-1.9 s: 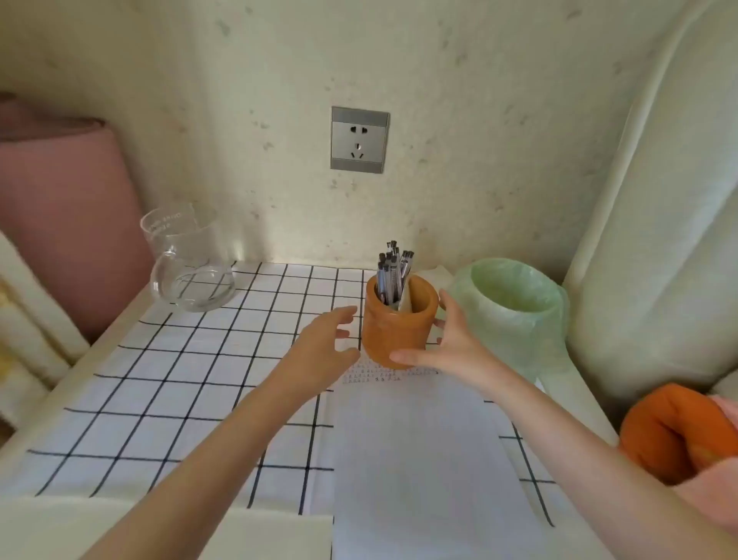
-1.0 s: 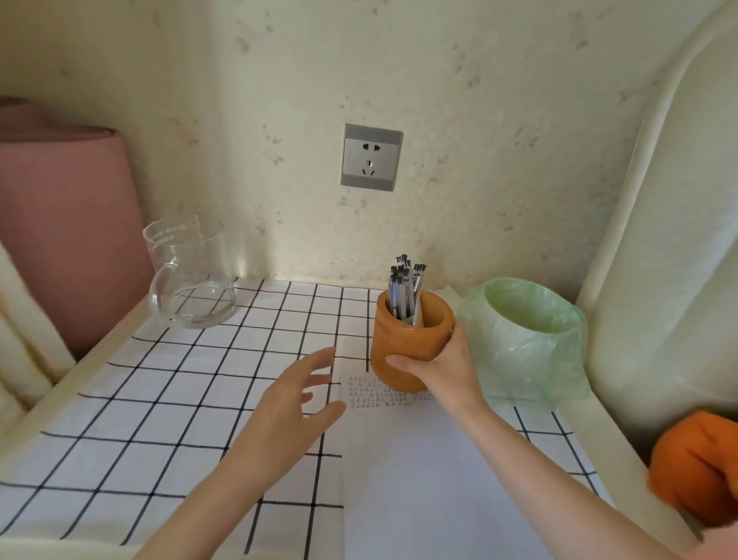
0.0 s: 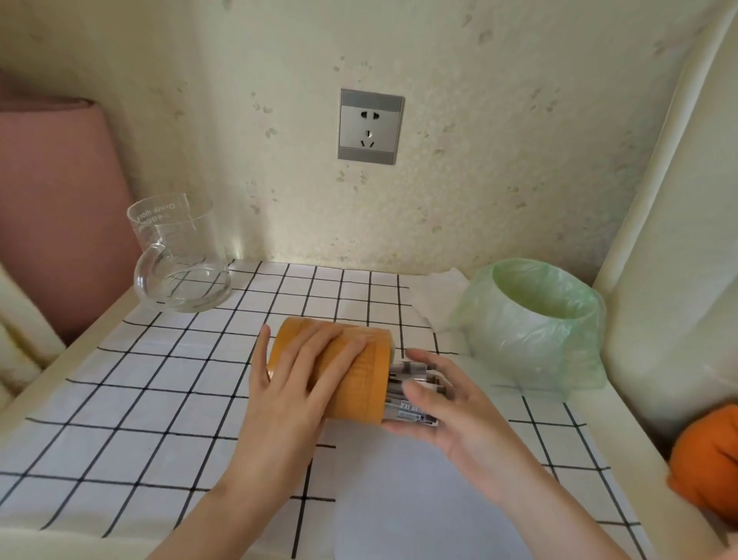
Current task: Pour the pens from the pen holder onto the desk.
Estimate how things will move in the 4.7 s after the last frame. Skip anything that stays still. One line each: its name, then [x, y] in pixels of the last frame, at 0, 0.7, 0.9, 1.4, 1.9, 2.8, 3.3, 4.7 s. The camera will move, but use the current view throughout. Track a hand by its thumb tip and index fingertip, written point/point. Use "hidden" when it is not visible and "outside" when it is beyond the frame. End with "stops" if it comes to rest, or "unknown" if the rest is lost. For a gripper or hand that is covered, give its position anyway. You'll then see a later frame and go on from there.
orange pen holder: [334, 369] [335, 372] [333, 375] [331, 382] [330, 376] [297, 351] [271, 319] [281, 331]
bunch of black pens: [415, 393] [422, 395] [423, 396] [425, 400] [423, 395] [398, 388] [390, 382] [397, 412]
left hand: [321, 428]/[357, 335] [359, 423]/[359, 331] [355, 391]/[316, 295] [333, 406]/[309, 317] [333, 416]/[309, 310] [300, 389]/[273, 286] [273, 347]/[232, 262] [279, 357]/[252, 273]
right hand: [396, 399]/[397, 357] [433, 389]/[431, 371] [428, 391]/[428, 373] [423, 394]/[414, 368] [417, 411]/[407, 376] [409, 397]/[406, 358] [413, 404]/[410, 371] [422, 390]/[414, 367]

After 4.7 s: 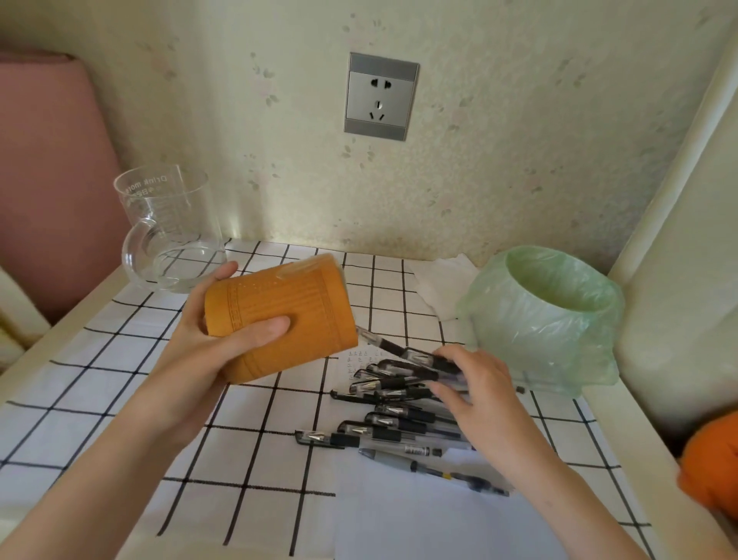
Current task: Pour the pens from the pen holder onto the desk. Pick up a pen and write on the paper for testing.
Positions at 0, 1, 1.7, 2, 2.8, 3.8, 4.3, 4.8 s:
orange pen holder: [281, 318] [332, 324] [407, 287] [416, 294] [410, 295] stops
bunch of black pens: [404, 406] [400, 413] [400, 413] [400, 413] [400, 413] [400, 413] [400, 413] [412, 420]
gray retractable pen: [434, 471] [434, 471] [434, 471] [434, 471] [434, 471] [434, 471] [434, 471] [419, 479]
left hand: [280, 347]/[250, 253] [329, 353]/[294, 282] [379, 383]/[365, 316] [381, 408]/[378, 343] [384, 417]/[382, 354] [387, 427]/[380, 354] [374, 425]/[377, 362] [360, 447]/[366, 411]
right hand: [428, 381]/[420, 357] [368, 415]/[379, 337] [383, 321]/[433, 258] [378, 306]/[448, 273] [386, 330]/[467, 263] [371, 330]/[433, 284] [440, 365]/[457, 321] [424, 474]/[418, 458]

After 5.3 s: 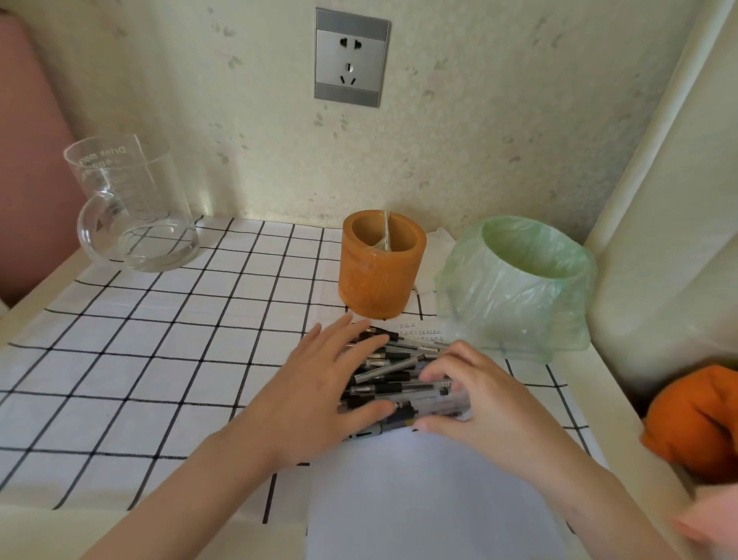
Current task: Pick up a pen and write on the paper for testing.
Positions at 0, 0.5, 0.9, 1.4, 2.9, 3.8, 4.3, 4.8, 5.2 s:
bunch of black pens: [398, 381] [401, 380] [378, 373] [336, 359] [260, 383] [273, 399] [271, 396] [240, 396] [216, 398]
left hand: [398, 405]/[394, 327] [430, 422]/[418, 335] [413, 398]/[389, 351] [350, 373]/[310, 327] [303, 397]/[288, 370] [295, 368]/[289, 352] [286, 370]/[266, 377] [315, 389]/[294, 321] [319, 373]/[270, 305]
right hand: [411, 413]/[413, 372] [406, 454]/[436, 339] [396, 476]/[429, 346] [400, 475]/[418, 365] [386, 462]/[381, 372] [378, 451]/[374, 366] [378, 450]/[375, 366] [373, 455]/[366, 368] [379, 459]/[369, 371]

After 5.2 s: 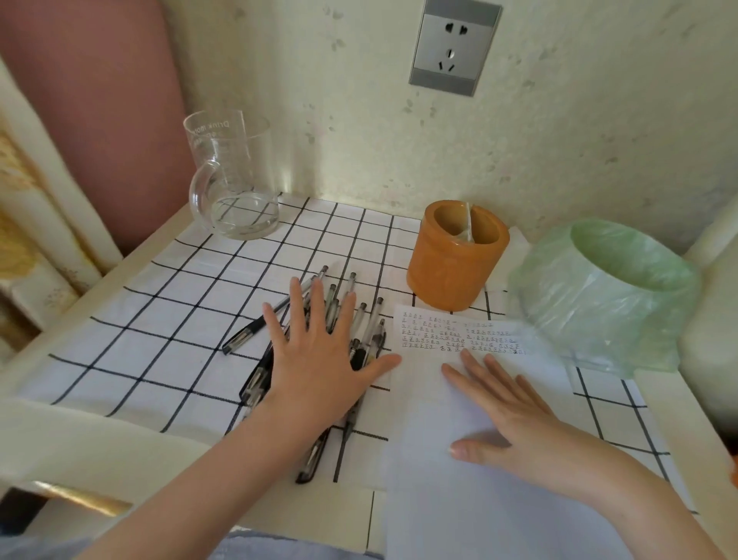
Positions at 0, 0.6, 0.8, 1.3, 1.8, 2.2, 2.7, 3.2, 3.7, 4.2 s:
bunch of black pens: [314, 358] [330, 361] [328, 368] [310, 345] [305, 347] [300, 346] [317, 349] stops
gray retractable pen: [379, 388] [379, 388] [379, 388] [379, 388] [379, 388] [379, 388] [412, 344] [528, 341] [542, 355] [523, 325]
left hand: [394, 352]/[348, 282] [370, 352]/[316, 290] [349, 338]/[308, 293] [399, 384]/[413, 336] [398, 368]/[381, 327] [397, 365]/[370, 337] [406, 360]/[386, 354] [452, 421]/[469, 379] [443, 452]/[448, 396] [442, 454]/[457, 372]
right hand: [443, 444]/[438, 359] [441, 440]/[437, 352] [437, 416]/[430, 343] [399, 383]/[393, 361] [415, 395]/[403, 352] [410, 383]/[401, 370] [401, 354]/[391, 355] [580, 267]/[546, 325] [584, 285]/[565, 319] [545, 280]/[473, 308]

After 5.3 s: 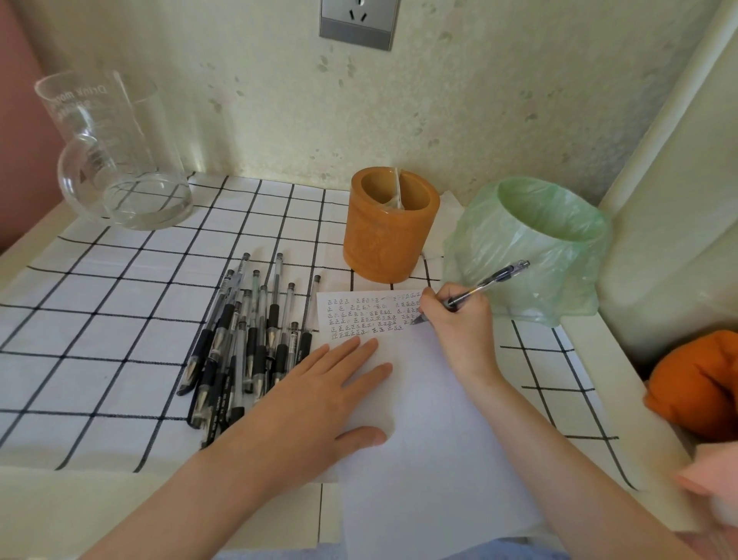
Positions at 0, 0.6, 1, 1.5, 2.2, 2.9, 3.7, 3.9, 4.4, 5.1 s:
gray retractable pen: [470, 292] [468, 293] [467, 292] [466, 292] [467, 290] [495, 300] [468, 295] [469, 294] [468, 296] [498, 282]
left hand: [384, 414]/[372, 370] [383, 413]/[371, 370] [382, 413]/[370, 373] [392, 431]/[395, 362] [382, 415]/[371, 371] [384, 415]/[374, 370] [382, 417]/[371, 373] [383, 415]/[373, 370] stops
right hand: [424, 295]/[441, 320] [424, 296]/[444, 318] [423, 297]/[444, 319] [424, 300]/[443, 320] [424, 301]/[448, 316] [440, 288]/[454, 322] [423, 295]/[445, 320] [426, 296]/[448, 318] [422, 298]/[445, 321] [466, 252]/[430, 295]

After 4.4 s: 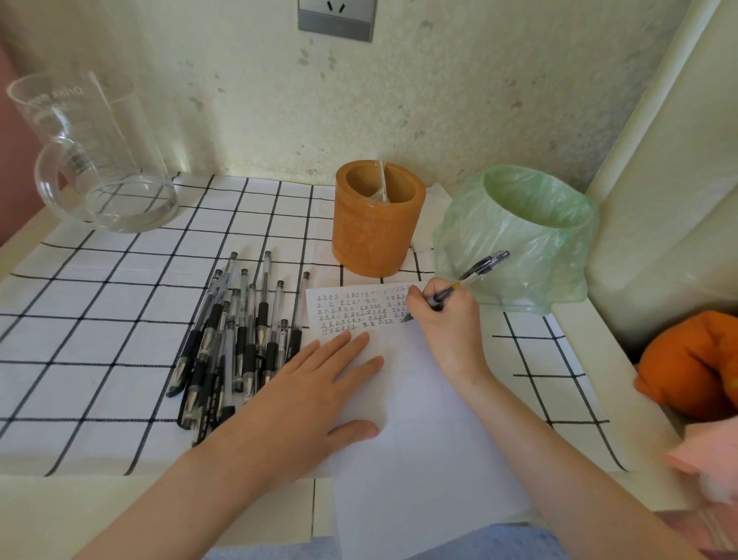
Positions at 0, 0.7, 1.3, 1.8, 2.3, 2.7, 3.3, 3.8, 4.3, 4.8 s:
gray retractable pen: [455, 286] [482, 270] [436, 288] [445, 303] [352, 286] [370, 287] [363, 286] stops
clear pen with black grip: [297, 320] [297, 320] [297, 320] [297, 320] [297, 320] [297, 320] [299, 322] [382, 298] [401, 296] [466, 287]
left hand: [376, 410]/[367, 362] [377, 410]/[369, 361] [376, 401]/[363, 363] [374, 403]/[361, 370] [379, 429]/[387, 342] [379, 422]/[385, 346] [285, 319]/[261, 323] [343, 309]/[359, 316] [377, 326]/[385, 330] [394, 423]/[385, 324]
right hand: [412, 290]/[435, 312] [452, 242]/[417, 287] [438, 238]/[413, 228] [466, 223]/[467, 277] [362, 289]/[335, 275] [305, 276]/[324, 289] [289, 301]/[314, 313] [378, 295]/[363, 302] [388, 283]/[376, 308] [435, 264]/[415, 280]

